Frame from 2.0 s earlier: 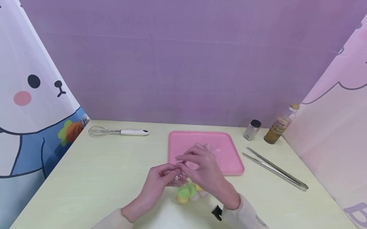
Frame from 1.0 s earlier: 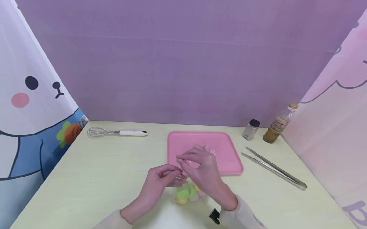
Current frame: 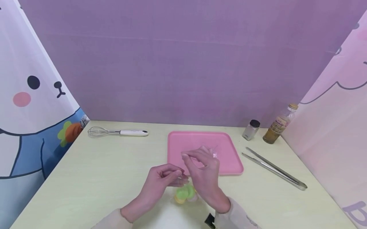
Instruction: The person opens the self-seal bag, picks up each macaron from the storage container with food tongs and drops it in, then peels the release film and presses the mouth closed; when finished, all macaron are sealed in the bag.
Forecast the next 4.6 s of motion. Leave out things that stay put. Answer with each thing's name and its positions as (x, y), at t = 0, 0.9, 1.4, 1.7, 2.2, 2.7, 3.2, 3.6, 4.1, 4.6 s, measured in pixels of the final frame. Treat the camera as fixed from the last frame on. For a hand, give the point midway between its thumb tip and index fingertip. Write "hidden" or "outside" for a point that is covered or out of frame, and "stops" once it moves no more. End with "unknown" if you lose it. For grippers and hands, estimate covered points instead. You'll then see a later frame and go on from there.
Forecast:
clear self-seal bag of macarons: (186, 187) (187, 187) (189, 186) (190, 186) (192, 184) stops
thin clear release film strip: hidden (183, 157) (193, 157) (198, 156) (209, 155) (221, 152) (232, 147) (240, 156) (240, 164) hidden
right hand: (182, 155) (185, 154) (190, 151) (195, 149) (208, 140) (223, 129) (238, 122) (242, 123) (238, 145) (244, 160)

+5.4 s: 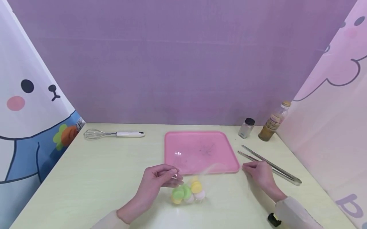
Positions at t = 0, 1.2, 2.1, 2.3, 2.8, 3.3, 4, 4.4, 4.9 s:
left hand: (177, 172) (174, 169) (172, 161) (174, 159) (172, 159) (171, 161) (168, 166) stops
right hand: (242, 167) (210, 169) (212, 164) (212, 164) (215, 162) (216, 163) (218, 168) (219, 169) (222, 168)

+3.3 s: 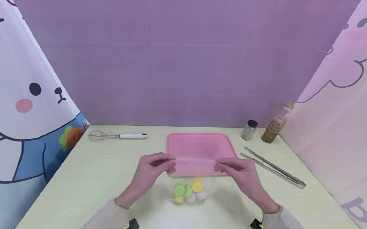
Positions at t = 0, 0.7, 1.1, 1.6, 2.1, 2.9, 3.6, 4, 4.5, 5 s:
left hand: (173, 162) (170, 167) (170, 166) (170, 167) (172, 168) (172, 165) (173, 162) (174, 165) (173, 166) (185, 171)
right hand: (218, 165) (220, 169) (221, 171) (224, 170) (219, 171) (219, 168) (216, 164) (210, 169) (211, 172) (197, 172)

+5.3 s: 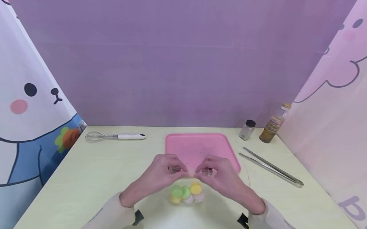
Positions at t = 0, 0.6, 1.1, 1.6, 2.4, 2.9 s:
clear self-seal bag of macarons: (188, 186) (188, 188) (185, 188) (182, 183) (150, 173) (142, 157)
left hand: (187, 175) (184, 177) (177, 174) (168, 169) (134, 159) (128, 132)
right hand: (194, 175) (198, 178) (206, 175) (202, 169) (165, 156) (166, 136)

